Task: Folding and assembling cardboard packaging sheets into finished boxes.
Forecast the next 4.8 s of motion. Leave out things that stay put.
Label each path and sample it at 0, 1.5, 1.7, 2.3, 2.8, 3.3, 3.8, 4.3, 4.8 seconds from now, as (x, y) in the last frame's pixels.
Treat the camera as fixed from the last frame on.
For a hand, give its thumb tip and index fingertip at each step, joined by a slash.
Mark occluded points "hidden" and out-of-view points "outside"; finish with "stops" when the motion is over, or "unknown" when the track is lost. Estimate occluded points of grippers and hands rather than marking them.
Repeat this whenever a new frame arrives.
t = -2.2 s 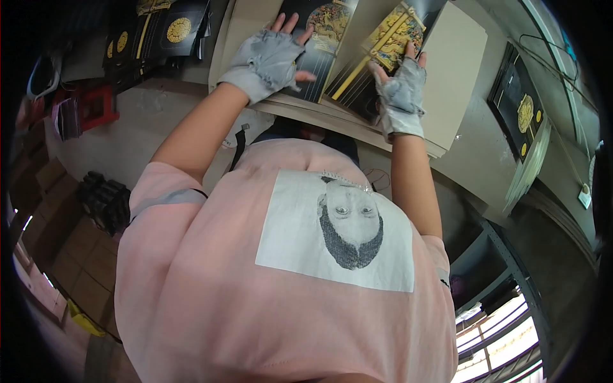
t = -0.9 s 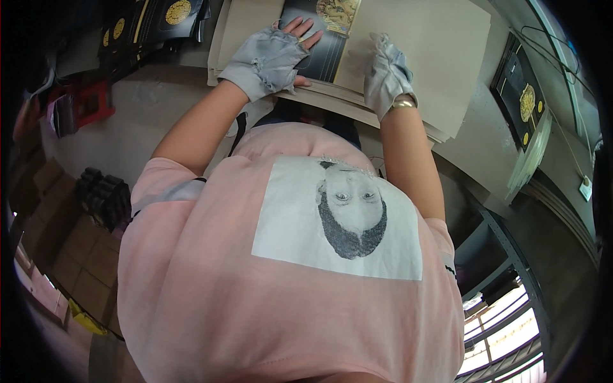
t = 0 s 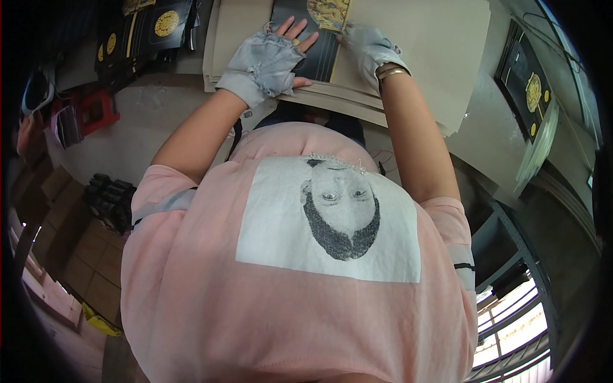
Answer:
black and gold dragon-print cardboard sheet: (352, 34) (361, 9) (362, 9) (361, 13) (357, 9) (360, 13) (358, 23) stops
left hand: (308, 80)/(315, 34) (295, 47)/(293, 13) (301, 12)/outside outside (290, 3)/outside (282, 59)/(268, 25) (325, 19)/outside (319, 20)/outside (323, 20)/outside
right hand: (333, 33)/(342, 41) (308, 48)/(321, 19) (307, 50)/(322, 20) (305, 59)/(319, 29) (308, 48)/(323, 20) (309, 44)/(324, 15) (442, 102)/(458, 104) (498, 102)/(475, 83) (469, 102)/(467, 87)

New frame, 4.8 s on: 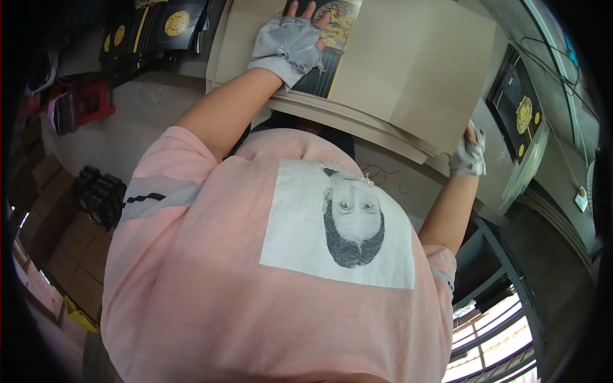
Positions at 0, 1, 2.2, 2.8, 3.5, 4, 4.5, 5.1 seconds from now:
black and gold dragon-print cardboard sheet: (358, 40) (353, 47) (350, 41) (349, 42) (353, 29) stops
left hand: (326, 37)/(328, 9) (323, 39)/(326, 11) (320, 40)/(324, 14) (329, 76)/(342, 40) (326, 77)/(338, 43) (325, 88)/(336, 53) (325, 85)/(334, 54) (323, 84)/(332, 54)
right hand: (459, 123)/(459, 109) (356, 71)/(371, 39) (350, 73)/(373, 43) (350, 73)/(367, 40) (356, 102)/(362, 70) outside outside outside

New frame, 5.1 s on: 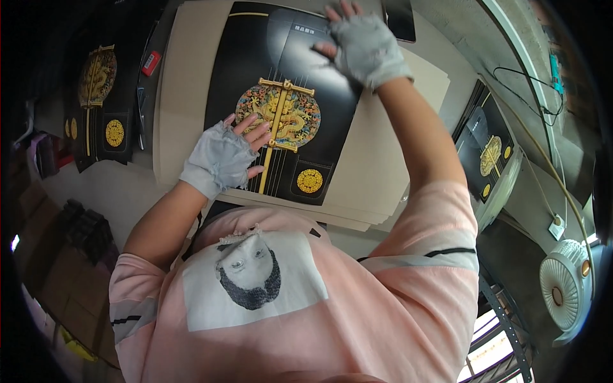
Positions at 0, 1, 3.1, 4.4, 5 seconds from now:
black and gold dragon-print cardboard sheet: (281, 105) (284, 105) (114, 35) (92, 84) (92, 84)
black and gold dragon-print cardboard sheet: (369, 158) (369, 158) (369, 158) (281, 117) (285, 119)
left hand: (258, 168)/(266, 134) (259, 157)/(267, 124) (117, 127)/(120, 103) outside (192, 62)/(190, 51)
right hand: (319, 44)/(334, 10) (291, 179)/(306, 135) (248, 83)/(256, 49) (356, 146)/(384, 139) (353, 143)/(385, 137)

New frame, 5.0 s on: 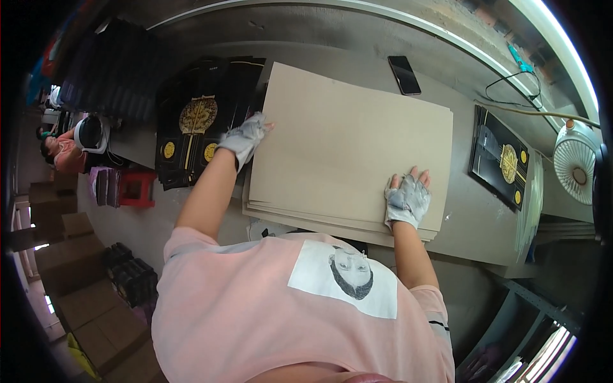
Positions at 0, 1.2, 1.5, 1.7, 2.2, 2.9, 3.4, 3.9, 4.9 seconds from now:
black and gold dragon-print cardboard sheet: (350, 148) (361, 154) (360, 151) (367, 156) (359, 157) (357, 167) (359, 164) (360, 159) (358, 158)
left hand: (275, 124)/(270, 119) (348, 152)/(342, 120) (340, 117)/(334, 90) (352, 121)/(349, 98) (329, 195)/(330, 167) stops
right hand: (397, 177)/(419, 169) (346, 167)/(354, 165) (344, 174)/(353, 173) (351, 171)/(358, 172) (343, 171)/(350, 178) stops

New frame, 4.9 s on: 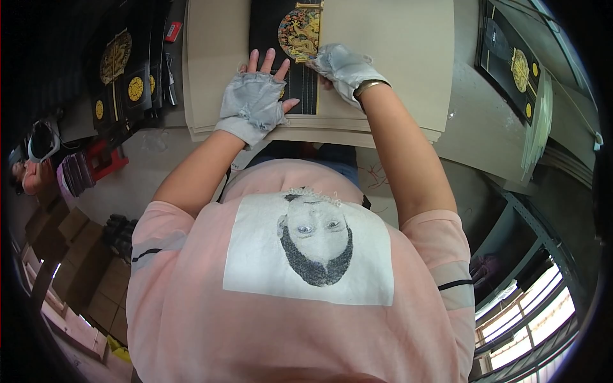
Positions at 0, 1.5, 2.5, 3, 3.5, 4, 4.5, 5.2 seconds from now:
black and gold dragon-print cardboard sheet: (326, 38) (333, 28) (334, 35) (333, 34) (328, 41) (310, 45) stops
left hand: (292, 100)/(287, 62) (273, 97)/(251, 64) outside (265, 80)/(247, 51) (266, 29)/(231, 22) (241, 46)/(222, 28) (220, 30)/(238, 33) (217, 29)/(233, 34)
right hand: (307, 58)/(315, 66) (292, 89)/(301, 55) (288, 103)/(300, 68) (289, 90)/(303, 54) (294, 85)/(308, 54) (424, 90)/(441, 94) (421, 93)/(438, 103) (431, 88)/(430, 96)

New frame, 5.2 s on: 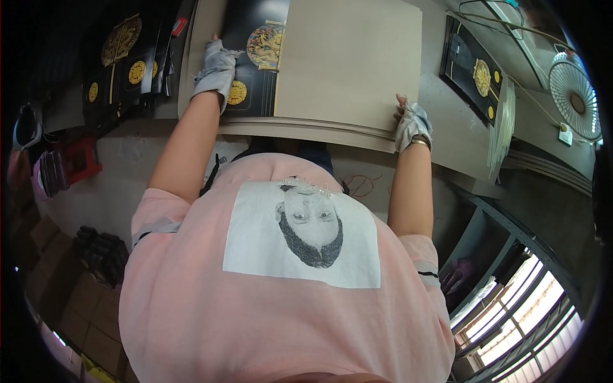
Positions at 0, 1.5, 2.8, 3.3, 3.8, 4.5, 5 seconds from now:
left hand: (216, 31)/(228, 40) (265, 64)/(259, 44) (264, 90)/(262, 50) (260, 121)/(264, 78) (265, 122)/(272, 88) (266, 121)/(270, 93) (259, 112)/(266, 90)
right hand: (401, 97)/(400, 105) (295, 85)/(316, 50) (300, 56)/(308, 47) (280, 71)/(293, 66) (275, 69)/(282, 60) (335, 66)/(342, 65) (264, 74)/(273, 47)

